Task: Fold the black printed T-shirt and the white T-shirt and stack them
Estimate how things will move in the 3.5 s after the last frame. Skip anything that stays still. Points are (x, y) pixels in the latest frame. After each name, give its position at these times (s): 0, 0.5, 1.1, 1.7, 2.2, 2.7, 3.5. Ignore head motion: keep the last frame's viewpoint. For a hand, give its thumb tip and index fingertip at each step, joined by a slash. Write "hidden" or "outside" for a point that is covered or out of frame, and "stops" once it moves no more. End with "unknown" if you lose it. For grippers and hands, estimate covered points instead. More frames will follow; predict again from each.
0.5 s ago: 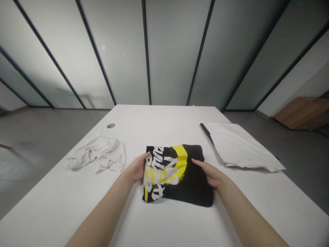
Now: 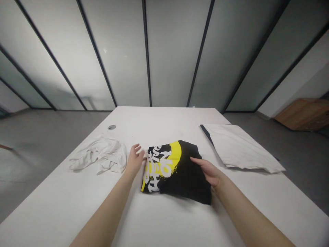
black T-shirt with yellow and white print: (176, 172) (183, 176) (178, 169) (177, 169) (177, 169) (179, 171) (175, 177)
left hand: (146, 151)/(144, 146) (179, 180)/(177, 165) (172, 172)/(170, 160) (169, 171)/(169, 162) (177, 190)/(174, 177) (161, 164)/(157, 162) (157, 161)/(156, 150)
right hand: (187, 161)/(180, 163) (194, 163)/(191, 159) (175, 183)/(174, 165) (184, 190)/(183, 191) (187, 195)/(187, 191) (196, 164)/(199, 167) (193, 159)/(186, 164)

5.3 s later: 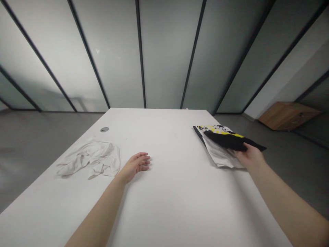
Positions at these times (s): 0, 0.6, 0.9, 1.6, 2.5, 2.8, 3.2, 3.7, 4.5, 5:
white T-shirt: (92, 158) (92, 158) (92, 158) (92, 158) (162, 160) (156, 158) (170, 156) (171, 184) (169, 167) (165, 183)
left hand: (148, 157)/(148, 155) (148, 157)/(147, 156) (148, 157)/(148, 157) (129, 153)/(125, 149) (142, 154)/(142, 160) (121, 144)/(120, 151) (140, 158)/(137, 153) (126, 148)/(126, 149) (128, 150)/(124, 148) (117, 157)/(113, 158)
right hand: (241, 143)/(235, 139) (259, 145)/(269, 140) unknown

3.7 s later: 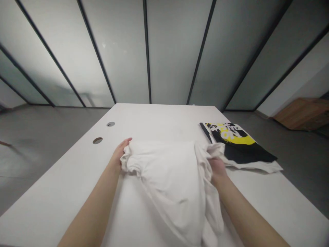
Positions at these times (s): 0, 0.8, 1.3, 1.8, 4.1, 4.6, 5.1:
white T-shirt: (175, 180) (173, 163) (169, 179) (166, 182) (153, 152) (157, 155) (161, 159)
left hand: (131, 143)/(130, 143) (133, 145)/(128, 142) (121, 151)/(118, 152) (123, 153)/(118, 156) (128, 140)/(135, 137) unknown
right hand: (207, 149)/(193, 149) (209, 147)/(205, 147) unknown

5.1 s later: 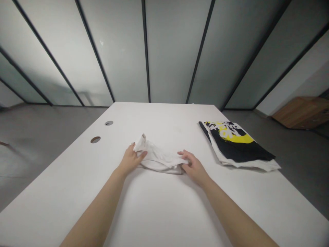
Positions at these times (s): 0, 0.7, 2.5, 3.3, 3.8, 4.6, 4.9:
white T-shirt: (159, 158) (165, 159) (168, 175) (164, 170) (159, 182) (170, 172) (173, 195)
left hand: (146, 152)/(144, 145) (142, 146)/(140, 152) (150, 156)/(148, 148) (149, 164)/(152, 165) (155, 165)/(155, 162) (157, 180)/(160, 169) (135, 165)/(141, 164)
right hand: (182, 164)/(182, 162) (190, 151)/(192, 157) (198, 149)/(196, 145) (192, 159)/(189, 150) (184, 167)/(182, 164) (182, 168)/(185, 167) (199, 165)/(196, 160)

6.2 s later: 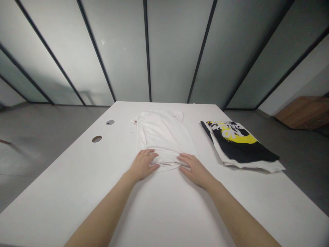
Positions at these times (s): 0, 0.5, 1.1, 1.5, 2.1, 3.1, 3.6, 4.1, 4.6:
white T-shirt: (162, 139) (162, 139) (162, 139) (162, 137) (160, 138) (160, 137) (165, 142) (167, 149) (167, 124)
left hand: (158, 165)/(159, 158) (133, 152)/(134, 150) (129, 144)/(129, 143) (128, 146)/(128, 149) (130, 147)/(131, 149) (133, 148)/(134, 147) (117, 165)/(124, 160) (126, 132)/(129, 130) (118, 117)/(125, 112)
right hand: (180, 168)/(176, 159) (195, 163)/(188, 156) (193, 155)/(194, 155) (199, 154)/(200, 154) (180, 161)/(182, 158) (187, 158)/(186, 160) (223, 162)/(217, 156) unknown

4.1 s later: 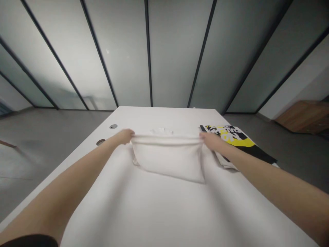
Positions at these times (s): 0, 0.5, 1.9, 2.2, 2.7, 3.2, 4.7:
white T-shirt: (168, 152) (168, 129) (166, 182) (165, 189) (166, 185) (166, 191) (169, 184)
left hand: (130, 136)/(132, 133) (123, 122)/(129, 117) (158, 171)/(153, 163) (157, 146)/(157, 145) (153, 149)/(155, 148) (152, 152)/(152, 144) (140, 141)/(139, 143)

